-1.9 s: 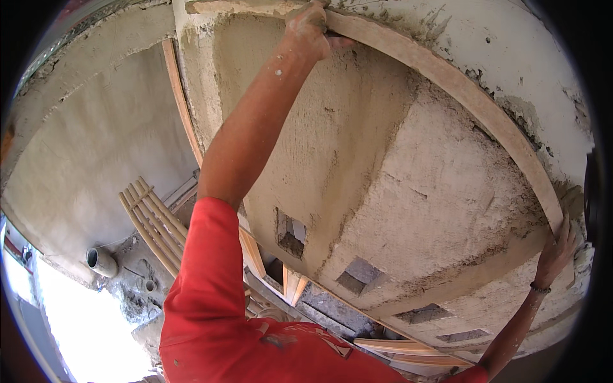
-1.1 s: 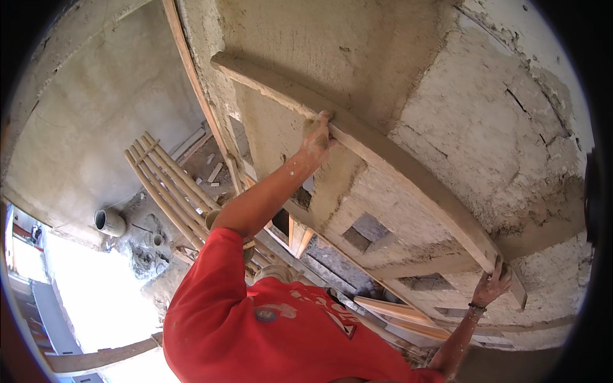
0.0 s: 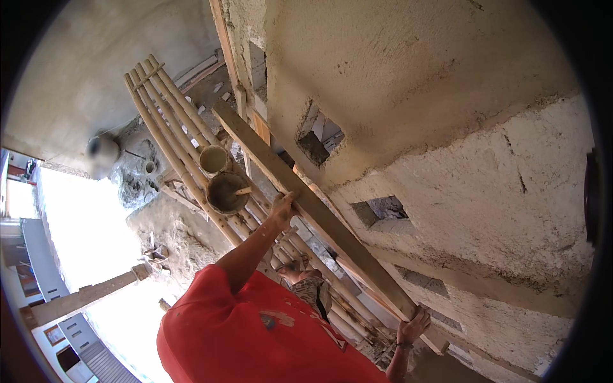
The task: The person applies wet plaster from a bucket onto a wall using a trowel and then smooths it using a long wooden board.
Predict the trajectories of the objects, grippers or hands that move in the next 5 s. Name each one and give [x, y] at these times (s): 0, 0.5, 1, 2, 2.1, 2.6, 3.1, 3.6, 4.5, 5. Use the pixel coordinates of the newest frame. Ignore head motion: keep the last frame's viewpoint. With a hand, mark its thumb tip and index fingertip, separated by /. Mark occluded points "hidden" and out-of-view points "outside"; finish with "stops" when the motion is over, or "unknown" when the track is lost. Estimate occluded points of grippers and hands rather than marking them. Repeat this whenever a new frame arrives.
left hand: [296, 190]/[298, 191] [296, 190]/[297, 188] [302, 193]/[303, 191] [308, 190]/[309, 189] [309, 190]/[311, 190] [308, 182]/[309, 180] [300, 163]/[301, 162] [307, 175]/[307, 172] [312, 175]/[311, 173] [296, 146]/[297, 146]
right hand: [409, 317]/[422, 306] [384, 278]/[390, 273] [369, 274]/[378, 277] [367, 261]/[371, 260] [365, 261]/[371, 261] [370, 259]/[372, 255] [368, 250]/[369, 245] [374, 258]/[375, 253] [378, 261]/[379, 257] [373, 246]/[374, 241]

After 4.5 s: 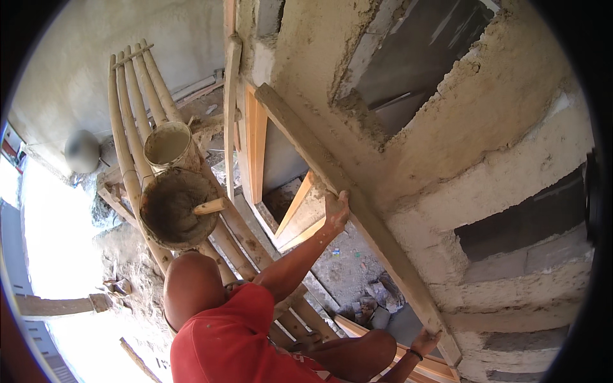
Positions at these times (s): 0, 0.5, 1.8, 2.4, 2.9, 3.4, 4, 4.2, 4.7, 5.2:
left hand: [343, 187]/[339, 186] [327, 112]/[326, 119] [336, 188]/[332, 185] [328, 131]/[321, 136] [321, 72]/[318, 77] [316, 197]/[317, 196] [338, 209]/[336, 207] [337, 190]/[332, 185] [340, 125]/[333, 129] [354, 38]/[347, 47]
right hand: [442, 330]/[441, 322] [449, 309]/[446, 300] [430, 325]/[430, 316] [435, 310]/[432, 299] [447, 303]/[444, 290] [430, 333]/[428, 324] [431, 334]/[430, 325] [430, 328]/[429, 319] [439, 313]/[436, 302] [455, 299]/[451, 284]

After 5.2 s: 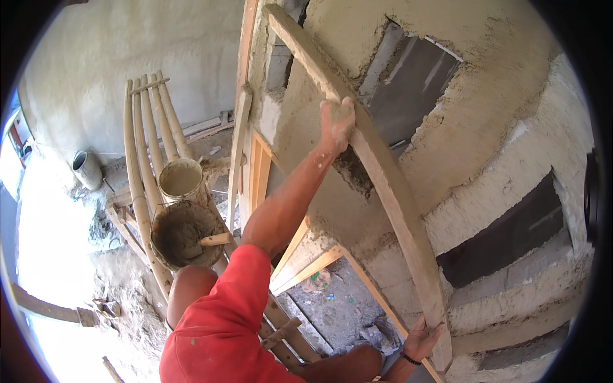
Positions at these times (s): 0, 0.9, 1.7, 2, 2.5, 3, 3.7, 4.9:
left hand: [349, 100]/[344, 107] [342, 218]/[341, 218] [372, 84]/[361, 92] [389, 24]/[381, 31] [335, 145]/[326, 149] [345, 208]/[342, 209] [363, 91]/[358, 99] [314, 223]/[312, 221]
right hand: [443, 325]/[439, 312] [418, 353]/[427, 351] [447, 320]/[447, 315] [472, 310]/[466, 294] [455, 342]/[452, 329] [436, 350]/[448, 350] [467, 324]/[466, 314] [422, 346]/[420, 337]

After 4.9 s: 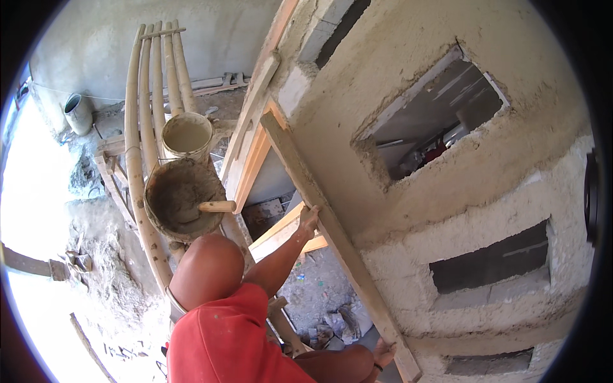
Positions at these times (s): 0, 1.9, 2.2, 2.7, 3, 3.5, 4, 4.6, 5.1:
left hand: [320, 205]/[317, 203] [371, 101]/[364, 106] [373, 102]/[362, 107] [373, 106]/[362, 111] [374, 134]/[364, 137] [439, 43]/[428, 48] outside [468, 46]/[463, 54] unknown
right hand: [397, 344]/[396, 335] [410, 324]/[406, 323] [412, 326]/[413, 332] [411, 333]/[429, 329] [408, 338]/[423, 335] [459, 328]/[475, 325] [520, 303]/[538, 297] [494, 343]/[508, 339] unknown

